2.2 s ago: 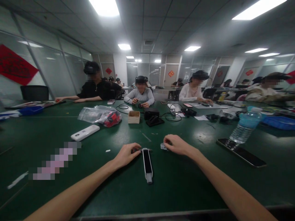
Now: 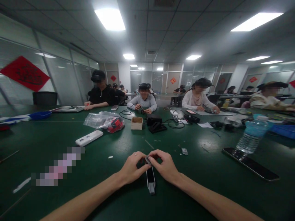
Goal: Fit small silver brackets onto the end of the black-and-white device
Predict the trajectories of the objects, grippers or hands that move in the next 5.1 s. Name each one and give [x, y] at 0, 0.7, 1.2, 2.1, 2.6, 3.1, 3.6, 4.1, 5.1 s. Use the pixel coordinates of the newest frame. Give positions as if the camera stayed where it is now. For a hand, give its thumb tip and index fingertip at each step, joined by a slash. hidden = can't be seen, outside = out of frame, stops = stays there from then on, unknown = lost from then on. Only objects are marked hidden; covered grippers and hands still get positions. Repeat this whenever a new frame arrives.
small silver bracket: [148, 161] [138, 152] [138, 159] hidden hidden hidden hidden hidden hidden
small silver bracket: [184, 151] [184, 151] [184, 151] [184, 151] [170, 153] [156, 154] [154, 160] [154, 160] [154, 162]
left hand: [148, 164]/[147, 162] [137, 150]/[137, 153] [138, 155]/[140, 156] [139, 159]/[140, 158] [140, 161]/[140, 161] stops
right hand: [150, 157]/[149, 158] [155, 154]/[154, 153] [155, 158]/[154, 159] [159, 154]/[158, 154] [182, 149]/[185, 151] [157, 157]/[159, 159] [154, 159]/[156, 162] [154, 159]/[156, 162] [154, 159]/[153, 160]

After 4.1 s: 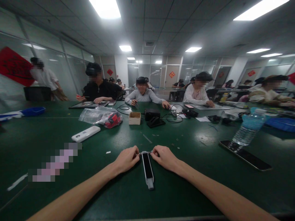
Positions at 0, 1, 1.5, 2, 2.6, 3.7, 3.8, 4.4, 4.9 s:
right hand: [151, 153]/[154, 156] [152, 154]/[151, 155] [155, 151]/[155, 152] [180, 149]/[179, 148] [174, 145]/[173, 144] [154, 152]/[153, 154] [153, 152]/[153, 154] [154, 154]/[151, 155] [152, 155]/[151, 153]

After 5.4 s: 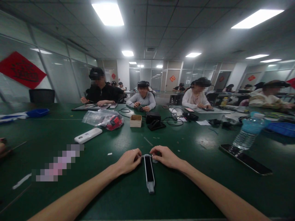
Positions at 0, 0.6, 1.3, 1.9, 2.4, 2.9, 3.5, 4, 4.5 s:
left hand: [140, 158]/[141, 158] [140, 155]/[141, 156] [139, 154]/[140, 154] [139, 154]/[140, 153] [146, 161]/[146, 159] [144, 159]/[146, 158] [137, 155]/[139, 154] [139, 159]/[141, 158] [142, 158]/[142, 158]
right hand: [153, 158]/[151, 155] [178, 147]/[176, 146] [182, 142]/[180, 141] [169, 141]/[168, 141] [147, 159]/[148, 158] [147, 158]/[147, 158] [155, 155]/[154, 154] [154, 157]/[154, 158] [154, 157]/[154, 158]

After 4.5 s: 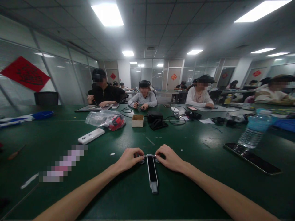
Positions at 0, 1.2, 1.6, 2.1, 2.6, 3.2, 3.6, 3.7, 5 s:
right hand: [156, 156]/[157, 158] [178, 142]/[178, 143] [184, 151]/[182, 150] [168, 153]/[167, 152] [158, 156]/[155, 156] stops

